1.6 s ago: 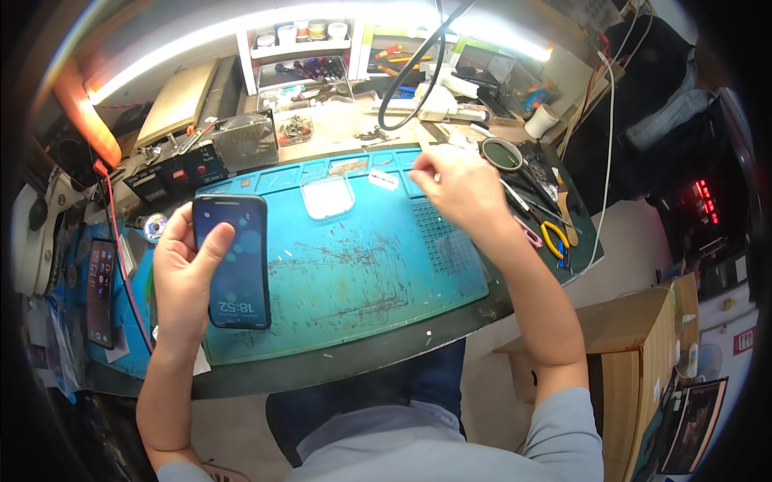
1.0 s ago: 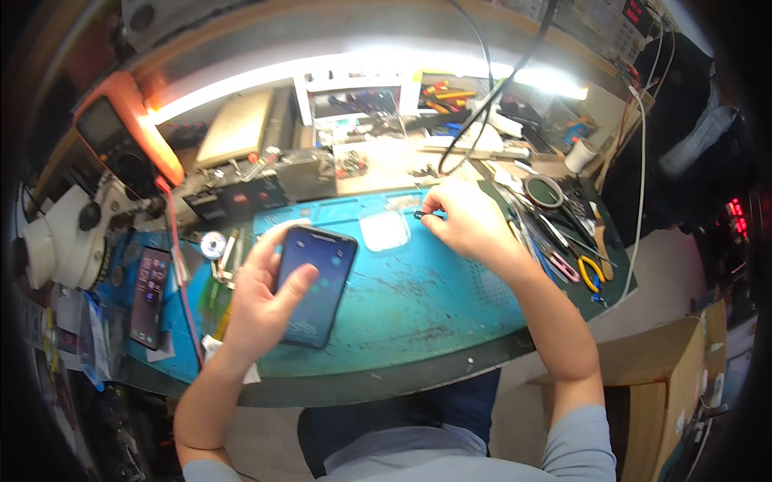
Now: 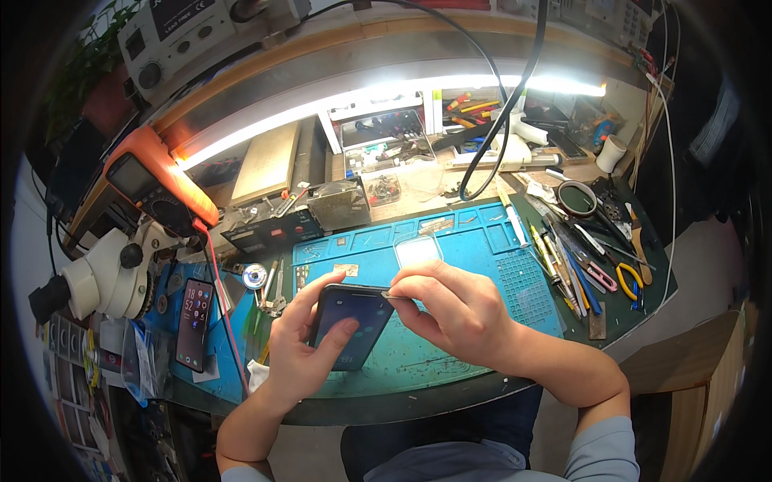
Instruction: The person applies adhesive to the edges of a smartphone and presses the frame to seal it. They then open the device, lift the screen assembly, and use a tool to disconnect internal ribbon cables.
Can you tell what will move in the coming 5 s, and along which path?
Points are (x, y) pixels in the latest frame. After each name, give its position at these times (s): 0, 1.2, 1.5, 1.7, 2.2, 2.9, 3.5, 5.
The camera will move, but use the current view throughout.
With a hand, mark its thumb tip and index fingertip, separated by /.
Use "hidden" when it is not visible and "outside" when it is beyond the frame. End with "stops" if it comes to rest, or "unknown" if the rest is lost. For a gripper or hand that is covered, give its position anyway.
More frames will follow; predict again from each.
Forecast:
razor blade: (390, 295) (382, 307) (382, 308) (382, 307) (382, 306) (381, 307) (364, 308) (361, 309)
right hand: (398, 302)/(406, 292) (394, 312)/(394, 301) (387, 313)/(393, 303) (386, 313)/(394, 303) (386, 313)/(394, 302) (385, 313)/(392, 303) (369, 311)/(373, 302) (369, 313)/(371, 304)

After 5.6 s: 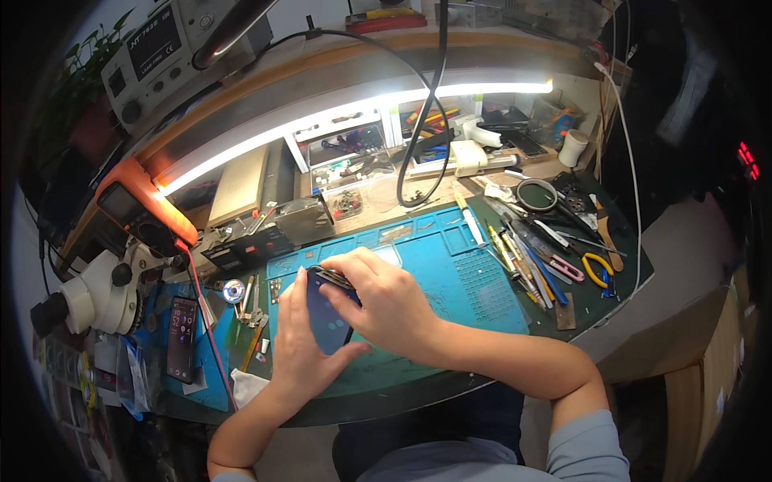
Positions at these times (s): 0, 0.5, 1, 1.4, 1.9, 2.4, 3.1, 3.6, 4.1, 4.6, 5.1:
dark smartphone: (329, 313) (368, 333) (356, 348) (351, 345) (357, 343) (365, 341) (336, 329) (340, 332) stops
razor blade: (330, 276) (364, 305) (397, 333) (392, 331) (400, 328) (405, 326) (356, 315) (360, 321) stops
translucent needle-tip squeeze bottle: hidden hidden hidden hidden hidden hidden (443, 251) (421, 293) (419, 305) (418, 308) (449, 233)
left hand: (351, 336)/(297, 270) (380, 366)/(379, 302) (362, 322)/(363, 296) (343, 331)/(356, 310) (340, 332)/(353, 313) (390, 363)/(378, 303) (356, 359)/(338, 287) (360, 362)/(324, 284) stops
right hand: (327, 293)/(329, 268) (484, 262)/(463, 235) (501, 270)/(476, 257) (503, 262)/(491, 246) outside outside (437, 274)/(435, 220) (423, 309)/(407, 280) (426, 315)/(408, 293) (426, 314)/(411, 306) (443, 254)/(437, 209)

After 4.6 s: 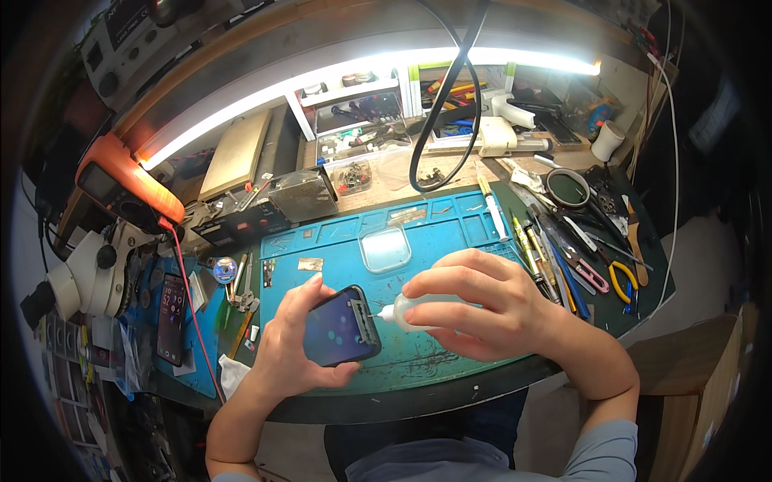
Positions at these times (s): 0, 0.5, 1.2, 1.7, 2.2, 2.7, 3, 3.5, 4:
dark smartphone: (337, 329) (335, 328) (337, 315) (325, 322) (324, 325) (324, 327) (322, 327) (320, 325) (317, 324)
razor blade: (362, 321) (362, 318) (359, 292) (332, 293) (336, 298) (336, 300) (335, 300) (332, 302) (326, 300)
translucent needle-tip squeeze bottle: (425, 312) (469, 225) (435, 232) stops
left hand: (358, 362)/(320, 276) (358, 359)/(320, 275) (352, 336)/(313, 264) (341, 328)/(293, 275) (344, 331)/(295, 280) (349, 330)/(295, 284) (348, 330)/(295, 283) (346, 327)/(294, 279) (341, 328)/(288, 279)
right hand: (433, 319)/(415, 314) (460, 251)/(457, 194) (396, 291)/(399, 272) (344, 308)/(358, 305) (347, 309)/(358, 306) (343, 311)/(357, 308) (344, 312)/(357, 308) (341, 314)/(354, 311) (343, 315)/(344, 304)

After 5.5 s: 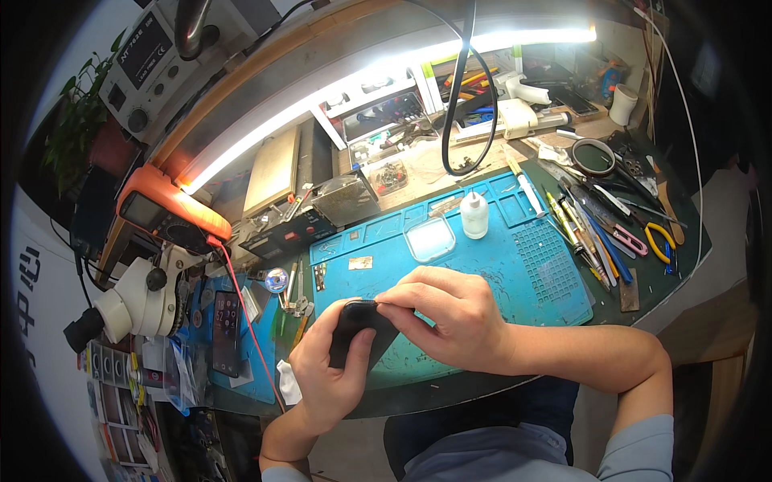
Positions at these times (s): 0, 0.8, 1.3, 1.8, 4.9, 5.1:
dark smartphone: (361, 334) (361, 335) (362, 334) (365, 332) (405, 323) (405, 323)
left hand: (370, 331)/(351, 301) (371, 331)/(352, 302) (372, 331)/(352, 301) (374, 329)/(354, 295) outside (324, 426)/(294, 389)
right hand: (387, 312)/(390, 303) (386, 312)/(389, 304) (386, 311)/(391, 303) (389, 308)/(393, 299) (476, 230)/(495, 180) (454, 216)/(475, 176)

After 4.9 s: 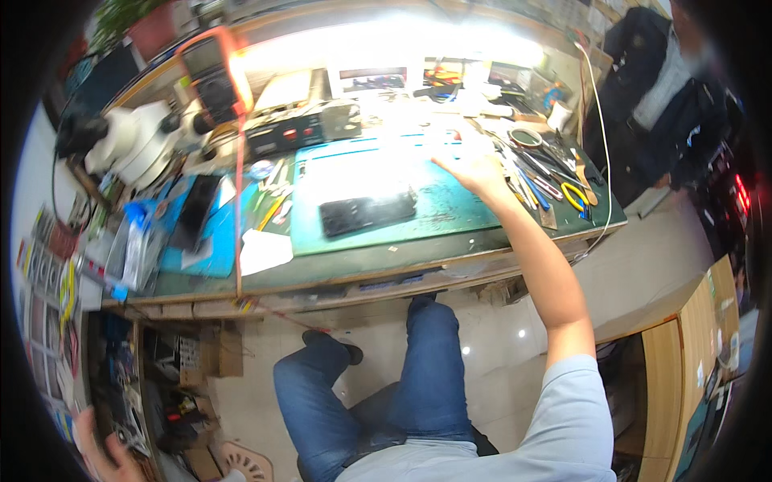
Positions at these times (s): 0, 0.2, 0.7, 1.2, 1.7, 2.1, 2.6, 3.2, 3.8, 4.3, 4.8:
dark smartphone: (368, 212) (368, 212) (369, 214) (342, 175) (347, 178) (344, 176) (361, 184) (365, 185) (366, 181) (362, 179) (341, 202)
razor blade: hidden hidden hidden (351, 165) (357, 170) (351, 166) (381, 164) (384, 169) (385, 165) (383, 165) (369, 169)
translucent needle-tip squeeze bottle: hidden hidden (423, 159) (409, 130) (410, 142) (425, 128) (443, 154) (421, 174) (442, 150) (433, 143) (433, 143)
left hand: (100, 437)/(81, 413) (285, 282)/(271, 229) (378, 245)/(374, 188) (354, 200)/(338, 136) (355, 203)/(340, 136) (358, 202)/(340, 139) (370, 209)/(348, 150) (368, 213)/(347, 151) (368, 211)/(347, 150) (368, 203)/(346, 149) (350, 189)/(352, 183)
right hand: (432, 156)/(450, 128) (415, 149)/(435, 128) (408, 174)/(410, 147) (410, 148)/(403, 112) (419, 158)/(408, 128) (422, 140)/(423, 116) (441, 166)/(444, 125) (436, 173)/(415, 155) (445, 160)/(449, 135) (384, 170)/(389, 166) (375, 176)/(377, 167)

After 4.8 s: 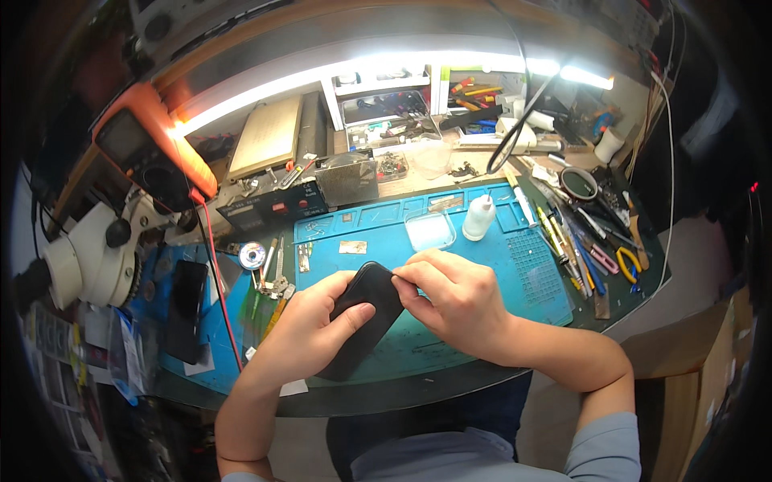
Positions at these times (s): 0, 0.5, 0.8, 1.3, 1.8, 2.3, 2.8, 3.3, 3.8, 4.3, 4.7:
dark smartphone: (361, 319) (356, 313) (358, 306) (359, 307) (360, 308) (363, 312) (366, 315) (358, 313) (349, 300) stops
razor blade: (396, 276) (398, 271) (402, 266) (396, 271) (393, 272) (389, 274) (390, 274) (383, 273) (496, 256) (512, 249) (512, 249)
left hand: (372, 310)/(372, 289) (361, 295)/(363, 275) (359, 292)/(359, 265) unknown
right hand: (404, 284)/(407, 275) (411, 282)/(426, 280) (422, 269)/(431, 265) (419, 280)/(422, 271) (417, 281)/(423, 272) (411, 281)/(417, 273) (410, 279)/(417, 273) (406, 278)/(413, 270) (506, 265)/(507, 255) (574, 265)/(578, 252) (573, 242)/(578, 234)

